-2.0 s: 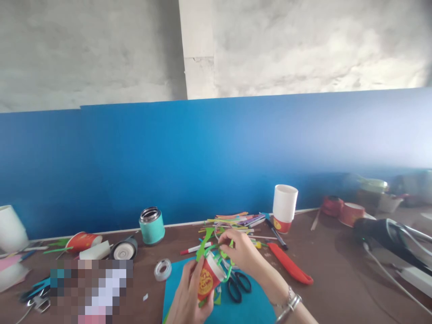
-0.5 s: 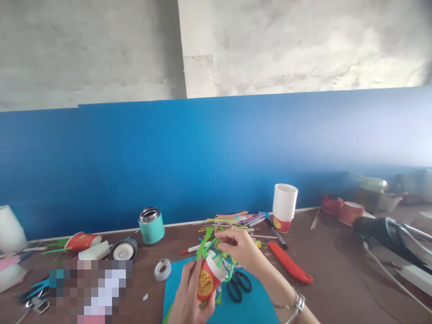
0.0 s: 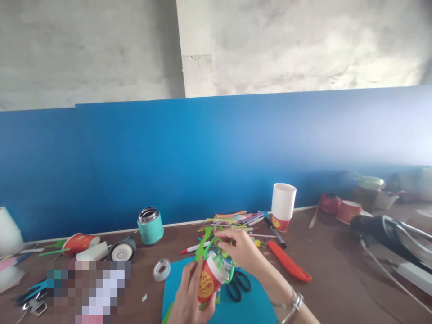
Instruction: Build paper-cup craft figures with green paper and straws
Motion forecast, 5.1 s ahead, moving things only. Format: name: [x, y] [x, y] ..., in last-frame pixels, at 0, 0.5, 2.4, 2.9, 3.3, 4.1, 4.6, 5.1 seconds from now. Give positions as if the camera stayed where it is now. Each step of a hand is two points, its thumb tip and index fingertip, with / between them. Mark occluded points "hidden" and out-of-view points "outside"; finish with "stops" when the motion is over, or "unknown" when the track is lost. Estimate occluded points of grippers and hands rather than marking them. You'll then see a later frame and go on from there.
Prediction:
red paper cup with green cat figure and straw arms: [210, 274] [211, 275] [215, 240] [198, 242] [198, 242] [201, 243] [198, 241] [202, 241]
left hand: [205, 288]/[202, 258] [205, 288]/[203, 260] [215, 253]/[203, 234] [200, 239]/[204, 238] [203, 240]/[205, 240] [207, 242]/[204, 238] [206, 241]/[203, 234] [188, 232]/[191, 225]
right hand: [220, 242]/[214, 236] [221, 244]/[215, 242] [211, 253]/[211, 242] [212, 271]/[211, 269] [206, 263]/[209, 268] [203, 263]/[206, 268] [203, 267]/[206, 272] [206, 262]/[205, 263]

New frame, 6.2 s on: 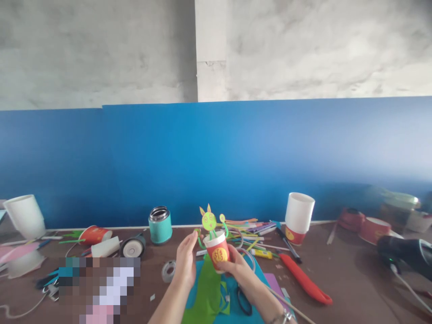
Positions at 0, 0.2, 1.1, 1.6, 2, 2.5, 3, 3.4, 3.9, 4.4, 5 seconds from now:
red paper cup with green cat figure and straw arms: [217, 248] [215, 249] [219, 245] [213, 243] [215, 242] [215, 242] [214, 241] [216, 242] [194, 222] [188, 222] [182, 223]
left hand: [200, 232]/[201, 235] [201, 234]/[201, 241] [210, 240]/[207, 227] [213, 244]/[216, 239] [220, 248]/[219, 238] [221, 248]/[219, 238] [220, 248]/[218, 238] [222, 250]/[218, 238] [200, 226]/[192, 222] unknown
right hand: [217, 263]/[216, 247] [220, 264]/[215, 246] [214, 261]/[219, 245] [213, 265]/[213, 270] [213, 261]/[212, 267] [213, 260]/[212, 268] [212, 263]/[212, 270] [213, 261]/[212, 267] [213, 259]/[212, 264] [210, 265]/[210, 272] [210, 267]/[209, 273]

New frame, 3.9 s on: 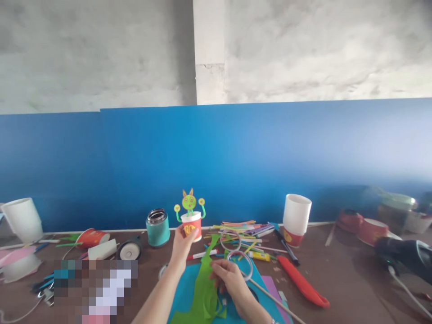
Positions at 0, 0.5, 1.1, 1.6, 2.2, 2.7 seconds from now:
red paper cup with green cat figure and straw arms: [192, 224] [186, 225] [180, 225] [185, 226] [206, 233] [183, 226]
right hand: [210, 262]/[209, 267] [206, 268]/[207, 275] [207, 270]/[207, 276] [216, 258]/[214, 263] stops

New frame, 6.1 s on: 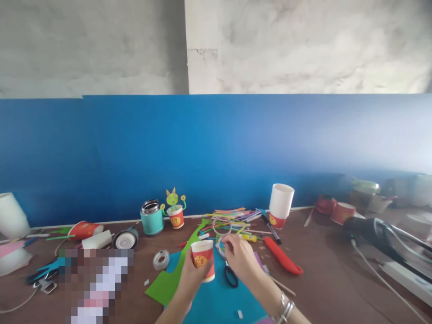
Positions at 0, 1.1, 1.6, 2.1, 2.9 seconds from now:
plain red paper cup: [203, 260] [198, 252] [192, 252] [194, 248] [195, 249]
black-handled scissors: [229, 273] [220, 254] [222, 261] [222, 263] [225, 263]
left hand: [213, 257]/[202, 245] [205, 253]/[196, 238] [194, 247]/[184, 234] [196, 247]/[190, 254] [196, 249]/[197, 255]
right hand: [227, 247]/[220, 247] [209, 251]/[208, 243] [215, 260]/[205, 242] [216, 262]/[202, 250] [213, 268]/[206, 255]

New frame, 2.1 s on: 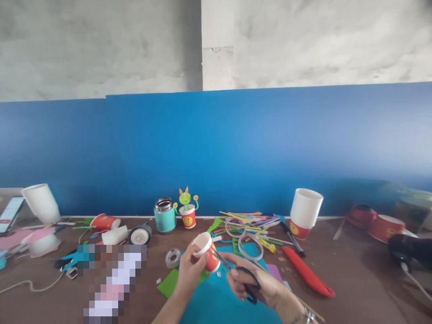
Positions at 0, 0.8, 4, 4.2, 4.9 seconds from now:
right hand: [232, 272]/[215, 256] [229, 279]/[220, 262] [223, 274]/[215, 260] [231, 278]/[223, 266] [234, 264]/[218, 250]

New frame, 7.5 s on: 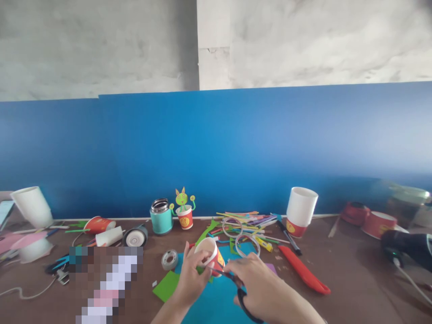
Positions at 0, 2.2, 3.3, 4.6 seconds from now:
plain red paper cup: [211, 257] [204, 251] [208, 264] [212, 253]
black-handled scissors: [236, 283] [230, 293] stops
long wooden stick: hidden [231, 257] [260, 270] [269, 283]
left hand: [211, 263]/[213, 262] [206, 252]/[198, 253] [203, 251]/[205, 258] [205, 254]/[190, 233]
right hand: [247, 297]/[230, 286] [230, 254]/[228, 249] [228, 255]/[224, 266] [231, 253]/[226, 265]

